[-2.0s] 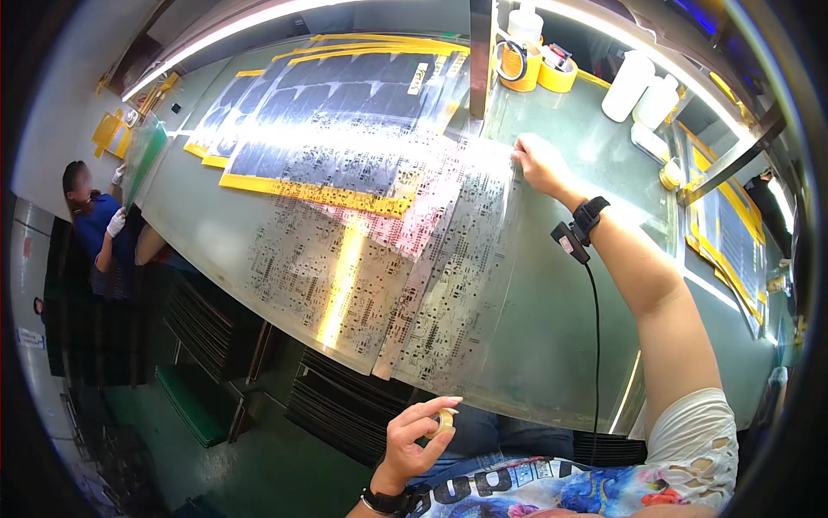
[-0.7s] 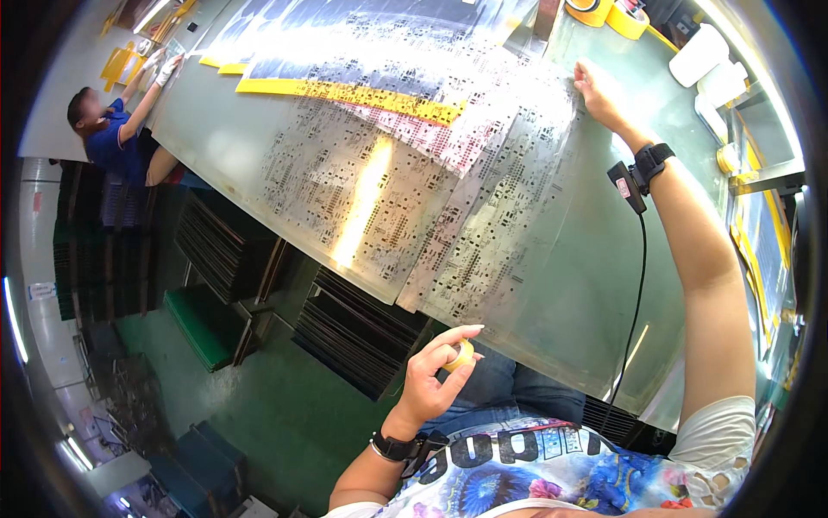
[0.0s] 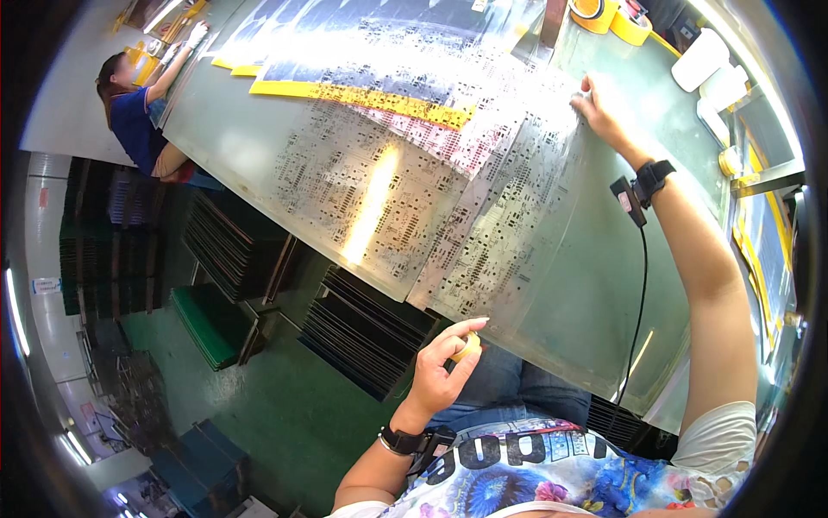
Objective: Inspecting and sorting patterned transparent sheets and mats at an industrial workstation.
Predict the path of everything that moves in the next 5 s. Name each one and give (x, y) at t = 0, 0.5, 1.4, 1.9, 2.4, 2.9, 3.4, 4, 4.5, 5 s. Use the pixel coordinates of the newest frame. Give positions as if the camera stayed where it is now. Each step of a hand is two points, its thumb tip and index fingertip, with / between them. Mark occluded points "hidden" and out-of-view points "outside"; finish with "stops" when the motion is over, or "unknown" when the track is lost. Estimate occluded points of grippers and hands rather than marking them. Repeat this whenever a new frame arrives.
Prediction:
small yellow tape roll: (467, 347) (468, 336) (505, 321) (490, 287) (652, 146) stops
clear film with circuit pattern: (428, 188) (428, 188) (428, 188) (428, 188) (428, 188) (418, 147) hidden (308, 93) (344, 114) (362, 113)
left hand: (474, 352)/(465, 361) (478, 339)/(472, 335) (504, 340)/(505, 325) (511, 317)/(489, 289) (391, 299)/(388, 299) (391, 290)/(389, 299) unknown
right hand: (575, 100)/(583, 90) (487, 307)/(496, 290) (484, 293)/(488, 269) (495, 281)/(498, 279) (634, 113)/(649, 101) (556, 93)/(561, 92) (701, 227)/(719, 215) unknown

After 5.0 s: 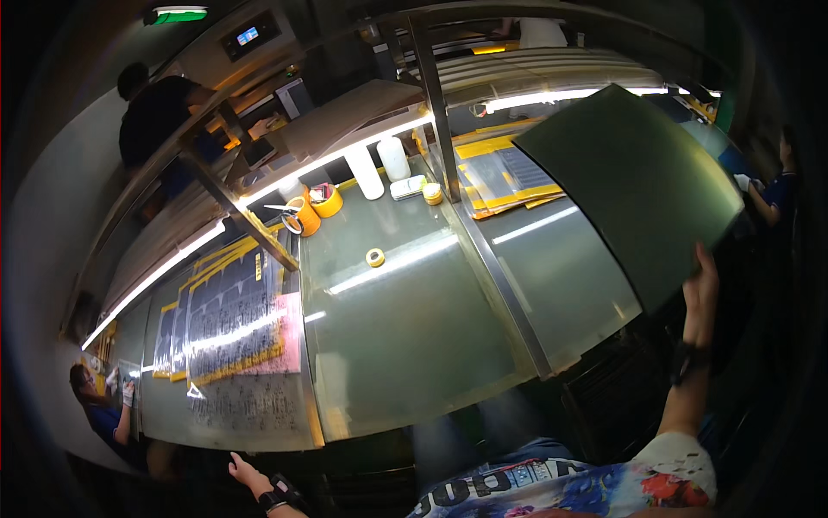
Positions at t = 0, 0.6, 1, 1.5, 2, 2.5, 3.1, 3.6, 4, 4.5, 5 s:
blue board: (634, 188) (552, 285) (538, 287) (554, 285) stops
blue board: hidden hidden hidden (370, 506) outside outside (308, 413) (384, 326) (410, 355) stops
black-striped transparent film: hidden (551, 287) (535, 290) (553, 285) (553, 285) (553, 285) (553, 285) (553, 285) (553, 285) (553, 285) (569, 271)
left hand: (230, 449)/(232, 460) (274, 431)/(278, 432) outside (386, 502)/(390, 507) outside outside (258, 485)/(257, 478) (346, 386)/(318, 353) (404, 406)/(381, 380) (397, 412)/(379, 381) (507, 347)/(503, 324)
right hand: (696, 244)/(689, 233) (612, 330)/(590, 312) (600, 308)/(585, 298) (605, 282)/(595, 280) (520, 305)/(508, 302) (529, 337)/(514, 332) (507, 329)/(494, 307) (442, 370)/(430, 366) (493, 425)/(489, 411) (550, 393)/(554, 380) (583, 337)/(581, 344)

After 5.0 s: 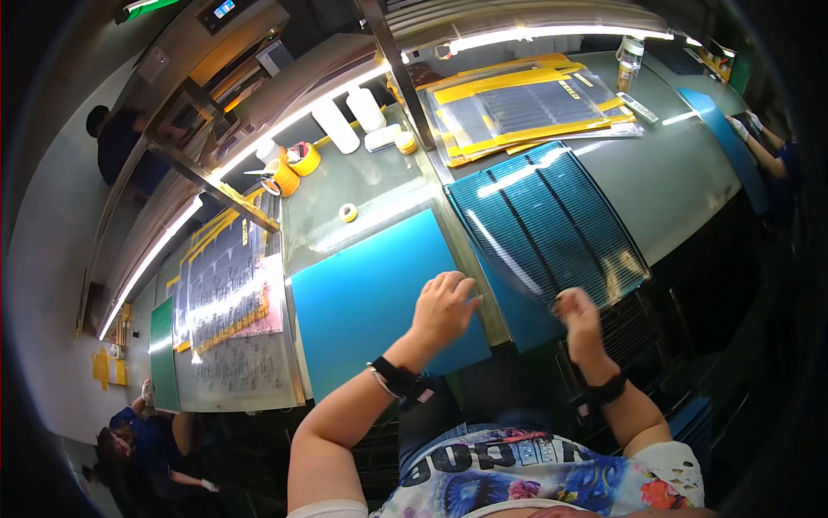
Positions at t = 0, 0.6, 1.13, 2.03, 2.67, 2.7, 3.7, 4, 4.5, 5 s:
blue board: (543, 243) (554, 237) (551, 228) stops
black-striped transparent film: (550, 223) (584, 135) (529, 257) (386, 309) (384, 306) (381, 306) (380, 314) (393, 315) (385, 317) (395, 319)
left hand: (478, 304)/(475, 278) (546, 297)/(521, 247) (413, 275)/(437, 280) (319, 392)/(318, 393) (317, 393)/(314, 394) (318, 391)/(315, 393) (332, 398)/(340, 404) (334, 401)/(340, 412) (321, 409)/(314, 416) (326, 291)/(304, 278)
right hand: (562, 298)/(560, 306) (727, 204)/(722, 195) (637, 312)/(635, 304) (499, 349)/(504, 351) (504, 345)/(509, 349) (506, 344)/(511, 348) (490, 326)/(476, 303) (453, 244)/(451, 219) stops

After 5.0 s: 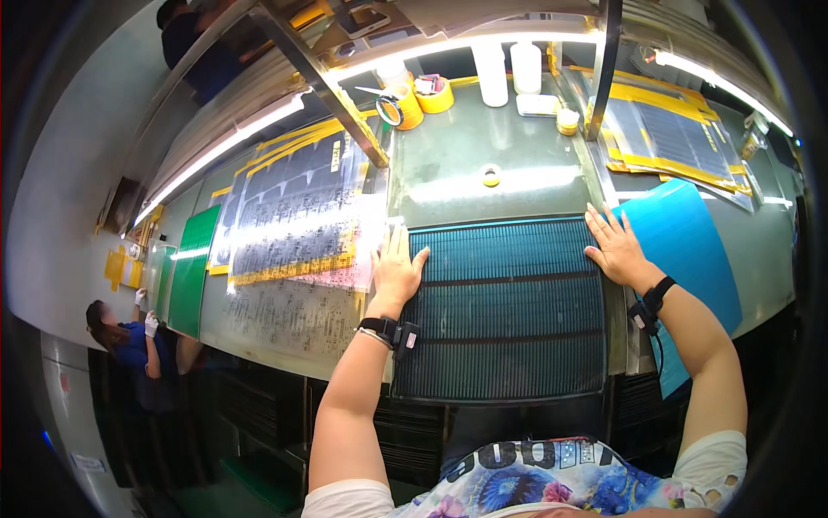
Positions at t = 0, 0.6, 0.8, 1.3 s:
left hand: (427, 252)/(401, 228) (419, 249)/(392, 228) (420, 249)/(388, 231) (394, 401)/(373, 385)
right hand: (589, 248)/(589, 214) (589, 376)/(597, 331) (591, 426)/(599, 397) (598, 375)/(588, 370)

